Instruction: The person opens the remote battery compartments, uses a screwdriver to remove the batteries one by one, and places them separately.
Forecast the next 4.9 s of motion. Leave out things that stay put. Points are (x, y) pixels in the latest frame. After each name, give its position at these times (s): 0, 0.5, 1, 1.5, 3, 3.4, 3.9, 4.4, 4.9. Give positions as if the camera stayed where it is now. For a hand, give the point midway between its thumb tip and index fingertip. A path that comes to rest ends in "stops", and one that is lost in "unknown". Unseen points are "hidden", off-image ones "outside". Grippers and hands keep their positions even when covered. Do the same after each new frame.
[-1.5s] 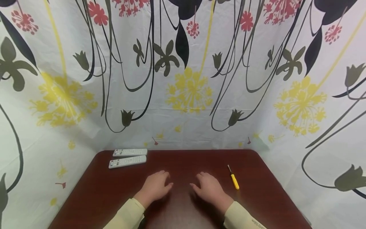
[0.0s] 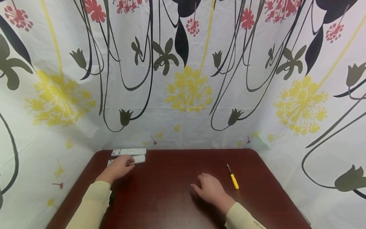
white remote control: (127, 162) (127, 162) (127, 162) (127, 161) (128, 162) (130, 162) (136, 161) (149, 163) (157, 165)
left hand: (137, 165) (131, 162) (129, 161) (129, 162) (131, 164) (133, 163) (139, 162) (153, 164) (161, 166)
right hand: (198, 185) (199, 184) (199, 185) (200, 186) (200, 187) (200, 185) (200, 184) (198, 184) (197, 177)

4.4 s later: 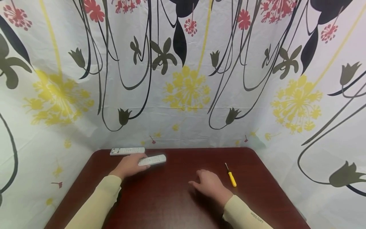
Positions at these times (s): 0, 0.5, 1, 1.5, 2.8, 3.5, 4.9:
white remote control: (148, 162) (156, 163) (165, 166) (172, 168) (177, 171) stops
left hand: (152, 163) (159, 164) (168, 168) (174, 170) (182, 173) stops
right hand: (196, 182) (195, 175) (189, 170) (185, 170) (181, 174) (181, 175) (186, 172)

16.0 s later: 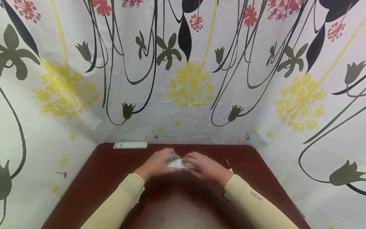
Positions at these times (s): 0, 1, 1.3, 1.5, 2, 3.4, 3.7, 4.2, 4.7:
small white battery cover: (188, 165) (187, 165) (187, 165) (187, 165) (186, 164) (185, 163) (186, 163) (188, 161) (194, 156)
right hand: (188, 167) (188, 169) (188, 169) (187, 169) (187, 167) (185, 165) (185, 165) (187, 162) (193, 157)

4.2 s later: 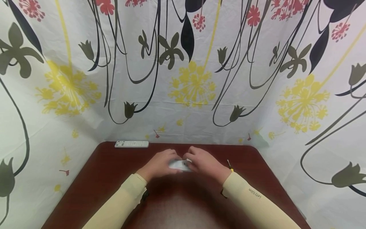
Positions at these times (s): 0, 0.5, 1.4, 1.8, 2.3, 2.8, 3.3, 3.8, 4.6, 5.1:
small white battery cover: (189, 160) (196, 156) (213, 145) (220, 142) (221, 155) stops
right hand: (188, 162) (194, 157) (213, 145) (220, 142) (224, 146) (224, 148) (206, 151) (196, 161) (192, 167) (192, 167)

